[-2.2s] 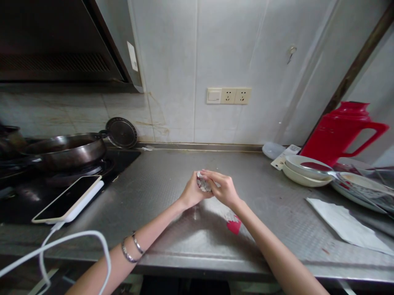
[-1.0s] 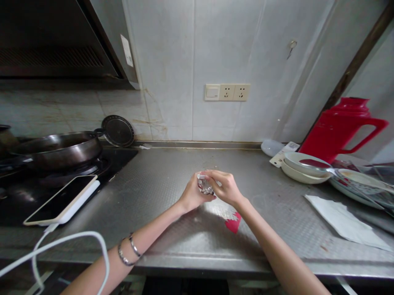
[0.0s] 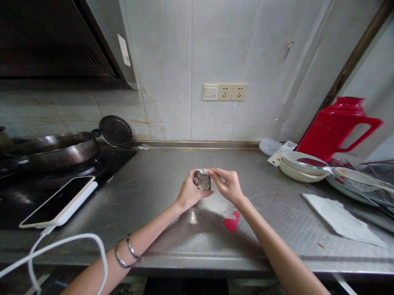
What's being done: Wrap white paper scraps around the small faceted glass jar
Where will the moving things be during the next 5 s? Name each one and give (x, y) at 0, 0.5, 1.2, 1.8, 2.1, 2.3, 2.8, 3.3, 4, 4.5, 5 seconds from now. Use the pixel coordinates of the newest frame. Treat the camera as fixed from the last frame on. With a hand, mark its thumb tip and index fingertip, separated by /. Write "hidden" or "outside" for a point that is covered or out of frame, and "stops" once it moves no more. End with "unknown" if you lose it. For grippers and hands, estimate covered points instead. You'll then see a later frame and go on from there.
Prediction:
small white paper scrap: (205, 171) (209, 166) (204, 167) (207, 167) (205, 168) (202, 168) (205, 168) (211, 164) (202, 174) (203, 173) (198, 177)
left hand: (214, 191)/(202, 172) (211, 184)/(204, 175) (208, 184)/(200, 166) (212, 192)/(201, 169) (212, 191)/(200, 168) (210, 186)/(198, 168) (213, 193)/(202, 172) (211, 188)/(197, 169) (214, 196)/(205, 175) (216, 198)/(206, 174) (214, 191)/(204, 174)
right hand: (210, 173)/(202, 174) (214, 165)/(206, 166) (200, 186)/(204, 161) (208, 169)/(203, 171) (208, 171)/(202, 170) (207, 174)/(200, 169) (211, 168)/(206, 170) (215, 167)/(210, 170) (208, 172)/(203, 175) (208, 174)/(202, 175) (206, 179)/(197, 176)

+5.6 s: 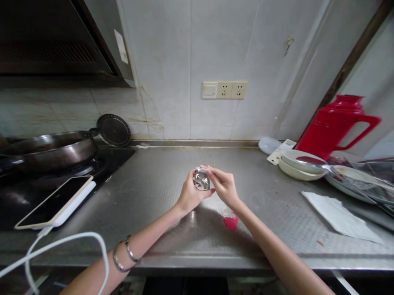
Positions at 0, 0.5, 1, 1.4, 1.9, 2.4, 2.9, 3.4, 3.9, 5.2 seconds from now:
small faceted glass jar: (201, 179) (198, 179) (199, 177) (195, 173) (199, 181) (201, 179) (199, 177) (203, 179) stops
small white paper scrap: (203, 170) (198, 175) (199, 173) (207, 169) (196, 177) (209, 164) (202, 165) (207, 166) (208, 168) (211, 163)
left hand: (216, 190)/(204, 171) (212, 187)/(201, 172) (211, 184)/(202, 174) (209, 179)/(199, 172) (213, 190)/(204, 176) (213, 188)/(201, 174) (211, 186)/(201, 170) (214, 194)/(198, 161) (213, 192)/(202, 167) (214, 193)/(202, 171)
right hand: (209, 172)/(202, 169) (208, 181)/(198, 176) (208, 178)/(199, 174) (215, 172)/(207, 170) (204, 183)/(194, 180) (214, 167)/(208, 168) (203, 179)/(199, 167) (205, 171)/(201, 173) (207, 167)/(204, 175) (214, 167)/(214, 178)

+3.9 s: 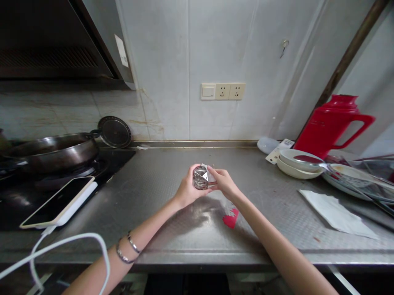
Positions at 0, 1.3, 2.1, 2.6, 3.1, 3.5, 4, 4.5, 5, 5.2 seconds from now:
small faceted glass jar: (201, 178) (201, 179) (203, 181) (199, 179) (199, 177) (197, 176) (199, 177) (193, 172) stops
small white paper scrap: (206, 167) (209, 163) (202, 169) (197, 178) (207, 165) (200, 171) (202, 166) (194, 180) (197, 168) (197, 170)
left hand: (212, 191)/(201, 166) (213, 192)/(201, 171) (213, 194)/(203, 174) (210, 192)/(200, 171) (212, 187)/(200, 170) (210, 183)/(198, 170) (211, 185)/(200, 170) (203, 179)/(194, 168) (208, 181)/(198, 169) (207, 179)/(197, 170)
right hand: (205, 166)/(202, 174) (212, 166)/(212, 177) (207, 171)/(201, 172) (204, 183)/(194, 183) (211, 166)/(206, 166) (206, 175)/(199, 172) (209, 169)/(202, 165) (200, 180)/(193, 179) (205, 175)/(197, 170) (205, 176)/(196, 172)

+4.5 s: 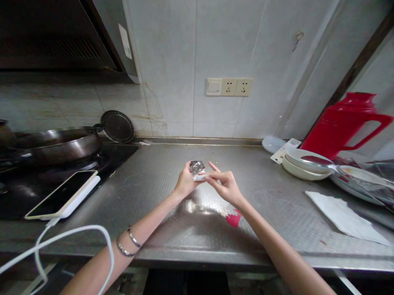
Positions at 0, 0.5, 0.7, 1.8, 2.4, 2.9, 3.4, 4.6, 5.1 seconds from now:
small white paper scrap: (199, 177) (202, 166) (202, 168) (199, 173) (217, 157) (208, 163) (210, 163) (214, 159) (206, 165)
left hand: (207, 177)/(198, 165) (213, 179)/(202, 167) (212, 177)/(201, 167) (211, 184)/(201, 169) (214, 182)/(201, 166) (214, 183)/(197, 159) (212, 184)/(196, 158) (216, 186)/(203, 163) (213, 184)/(200, 165)
right hand: (205, 178)/(197, 177) (210, 172)/(202, 167) (210, 174)/(201, 170) (208, 180)/(196, 176) (223, 161)/(217, 162) (208, 174)/(203, 162) (205, 180)/(203, 162) (218, 163)/(214, 162) (211, 170)/(204, 166)

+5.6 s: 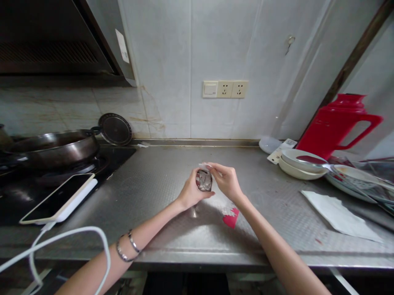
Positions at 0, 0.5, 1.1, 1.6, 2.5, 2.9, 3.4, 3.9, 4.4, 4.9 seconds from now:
small faceted glass jar: (204, 180) (202, 180) (200, 179) (196, 171) (197, 172) (198, 172) (195, 170) (199, 174) (200, 173) (201, 176)
small white paper scrap: (203, 166) (201, 173) (197, 170) (193, 179) (193, 182) (204, 167) (200, 175) (204, 164) stops
left hand: (214, 194)/(204, 171) (213, 190)/(202, 170) (212, 185)/(202, 170) (206, 181)/(198, 170) (203, 184)/(197, 170) (210, 179)/(200, 170) (208, 178)/(198, 171) (212, 182)/(201, 168) (212, 187)/(198, 161) (211, 190)/(203, 162)
right hand: (209, 168)/(203, 167) (206, 171)/(200, 174) (206, 176)/(196, 171) (203, 182)/(192, 180) (201, 183)/(190, 184) (211, 169)/(204, 167) (206, 174)/(200, 175) (208, 166)/(204, 164) (201, 177)/(200, 162) (205, 167)/(200, 168)

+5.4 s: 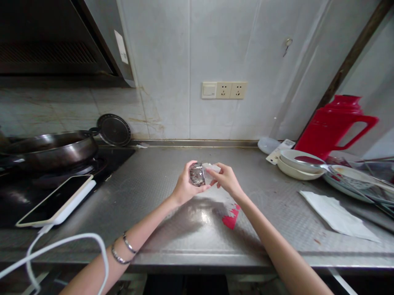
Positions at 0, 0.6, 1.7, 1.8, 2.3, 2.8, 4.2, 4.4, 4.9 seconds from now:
small white paper scrap: (210, 167) (209, 165) (209, 166) (211, 165) (210, 166) (211, 161) (197, 183) (206, 168) (202, 172)
left hand: (210, 187)/(198, 163) (211, 190)/(201, 166) (212, 197)/(205, 167) (212, 198)/(205, 168) (212, 197)/(205, 168) (210, 190)/(200, 166) (210, 188)/(201, 176) (211, 185)/(201, 177) (210, 183)/(201, 174)
right hand: (206, 169)/(209, 172) (211, 166)/(215, 162) (213, 167)/(209, 168) (213, 167)/(213, 164) (211, 171)/(206, 175) (213, 165)/(208, 164) (202, 184)/(193, 184) (210, 170)/(204, 174) (207, 175)/(198, 172)

